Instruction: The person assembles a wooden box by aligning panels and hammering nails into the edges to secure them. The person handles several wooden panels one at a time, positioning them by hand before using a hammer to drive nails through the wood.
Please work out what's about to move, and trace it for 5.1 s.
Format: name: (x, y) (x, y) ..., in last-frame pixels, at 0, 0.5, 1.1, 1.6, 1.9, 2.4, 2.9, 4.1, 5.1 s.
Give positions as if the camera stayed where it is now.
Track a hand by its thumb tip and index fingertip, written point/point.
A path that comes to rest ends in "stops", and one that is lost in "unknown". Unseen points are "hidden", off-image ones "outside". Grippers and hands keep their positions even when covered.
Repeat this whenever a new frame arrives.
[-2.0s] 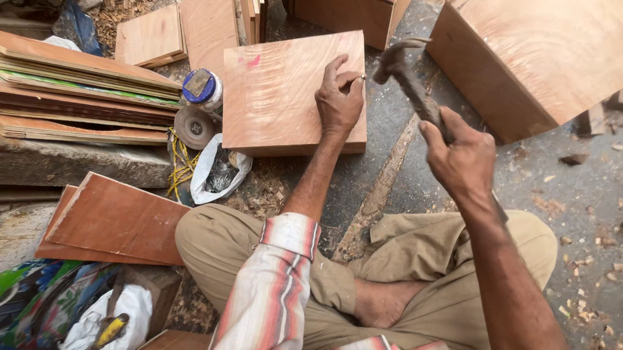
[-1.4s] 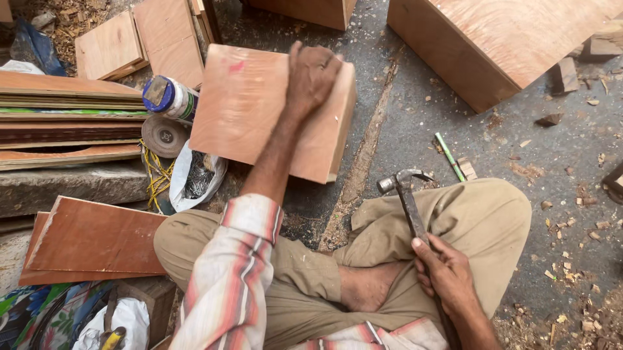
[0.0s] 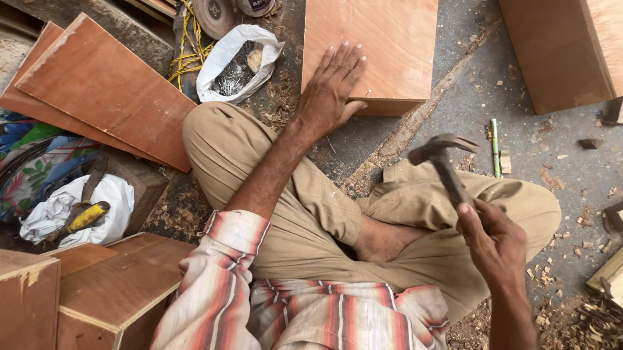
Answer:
plywood box with pink mark: (370, 41) outside outside outside outside outside (390, 10) (397, 36) (428, 47)
claw hammer: (458, 194) (452, 126) (475, 110) (480, 54) (432, 107) (461, 77) (493, 205) (429, 220) (472, 307)
left hand: (363, 107)/(362, 57) (362, 104)/(370, 58) (367, 86)/(375, 40) (369, 77)/(374, 33) (369, 68)/(373, 25) (359, 78)/(366, 39) (373, 78)/(367, 35) (265, 68)/(265, 63) (255, 63)/(248, 52)
right hand: (462, 212)/(466, 201) (462, 133)/(468, 119) (471, 134)/(485, 111) (463, 96)/(481, 74) (427, 106)/(440, 85) (451, 108)/(470, 82) (477, 222)/(482, 217) (413, 210)/(434, 199) (327, 67)/(318, 47)

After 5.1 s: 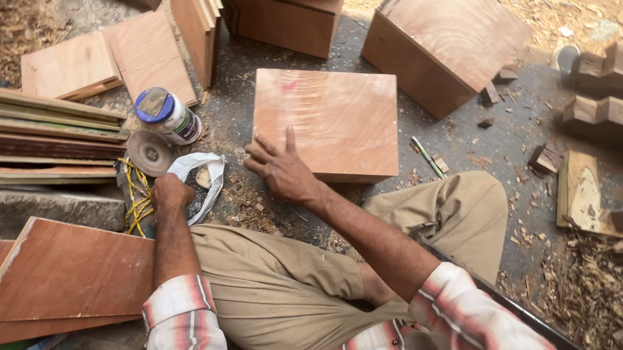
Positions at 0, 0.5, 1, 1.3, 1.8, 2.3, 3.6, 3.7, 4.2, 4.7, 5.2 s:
plywood box with pink mark: (326, 124) (315, 149) stops
claw hammer: (477, 284) (477, 284) (442, 268) (416, 270) (410, 249) (401, 185) (368, 200) (374, 189) (380, 187) (392, 170) (397, 228)
left hand: (189, 193)/(179, 188) (169, 194)/(165, 184) (313, 187)/(315, 177) (327, 173)/(329, 168) (325, 179)/(323, 161) (324, 178)/(321, 160) (300, 167)/(308, 152) (303, 172)/(311, 156) (309, 168)/(315, 152) (302, 169)/(308, 156) (194, 186)/(194, 180)
right hand: (258, 169)/(243, 158) (385, 263)/(389, 256) (423, 273)/(450, 276) (411, 277)/(430, 288) (406, 260)/(420, 277) (405, 206)/(410, 201) (371, 202)/(378, 190) (377, 192)/(383, 183) (378, 195)/(385, 185) (397, 192)/(403, 183) (396, 230)/(397, 235)

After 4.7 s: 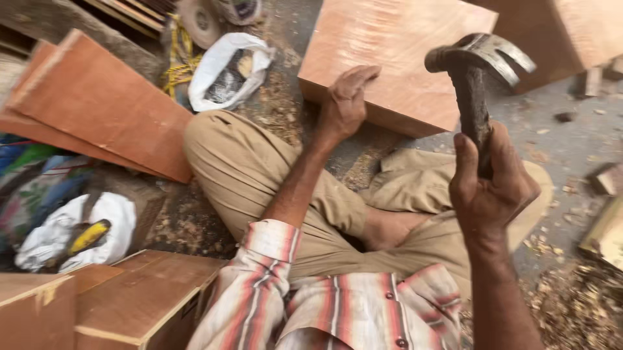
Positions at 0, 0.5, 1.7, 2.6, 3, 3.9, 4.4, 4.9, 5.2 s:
claw hammer: (475, 122) (438, 187) (396, 219) (395, 215) (398, 214) (399, 215) (395, 209) (401, 178) (428, 110)
small metal nail: hidden hidden hidden hidden hidden hidden (345, 66) (353, 87) (351, 85)
left hand: (367, 83)/(382, 70) (249, 54)/(250, 48) (204, 67)/(202, 56) (204, 67)/(202, 57) (206, 61)/(209, 57) (202, 53)/(206, 47) (339, 65)/(341, 50) (349, 87)/(353, 66) (348, 86)/(351, 68)
right hand: (464, 149)/(477, 142) (436, 189)/(432, 195) (386, 207)/(388, 217) (386, 205)/(390, 214) (386, 205)/(390, 214) (388, 204)/(392, 214) (386, 205)/(389, 213) (396, 181)/(400, 182) (419, 131)/(431, 127)

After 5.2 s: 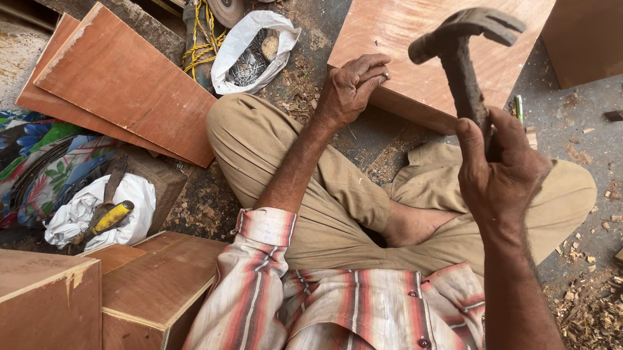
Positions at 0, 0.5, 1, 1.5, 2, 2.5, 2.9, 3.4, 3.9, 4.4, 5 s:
plywood box with pink mark: (441, 51) (441, 51) (441, 51) (441, 51) (441, 51) (441, 51) (441, 51) (441, 51) (471, 66) (476, 53) (530, 63)
claw hammer: (471, 105) (513, 61) (465, 59) (485, 73) (494, 74) (490, 92) (421, 109) (402, 173) (421, 214) (462, 214) (462, 214)
left hand: (383, 77)/(387, 58) (372, 74)/(382, 46) (348, 58)/(361, 31) (352, 62)/(366, 35) (352, 62)/(366, 36) (352, 62)/(367, 36) (349, 69)/(366, 42) (354, 58)/(370, 37) (368, 42)/(356, 6) outside/(346, 2) outside/(356, 3)
right hand: (459, 127)/(472, 123) (491, 105)/(500, 104) (469, 94)/(483, 87) (479, 102)/(492, 97) (462, 111)/(472, 105) (460, 120)/(473, 105) (414, 131)/(430, 124) (400, 179)/(406, 172) (416, 208)/(422, 212) (509, 102)/(501, 105) (497, 99)/(488, 98)

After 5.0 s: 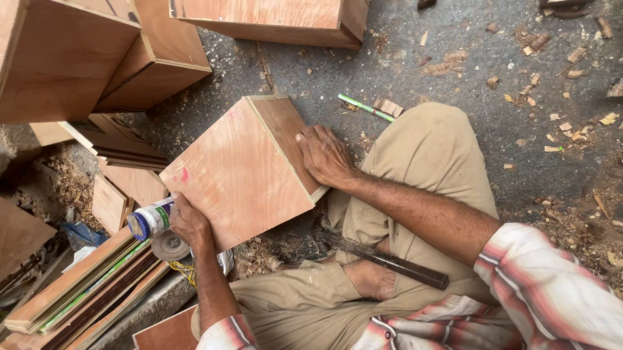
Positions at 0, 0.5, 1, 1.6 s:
plywood box with pink mark: (243, 170) (253, 169) (262, 196) (214, 157)
left hand: (174, 195)/(191, 199) (174, 186)/(187, 186) (191, 216)/(193, 223) (100, 177)/(124, 189)
right hand: (303, 141)/(307, 135) (295, 115)/(301, 111) (297, 113)/(305, 127) (304, 87)/(292, 108)

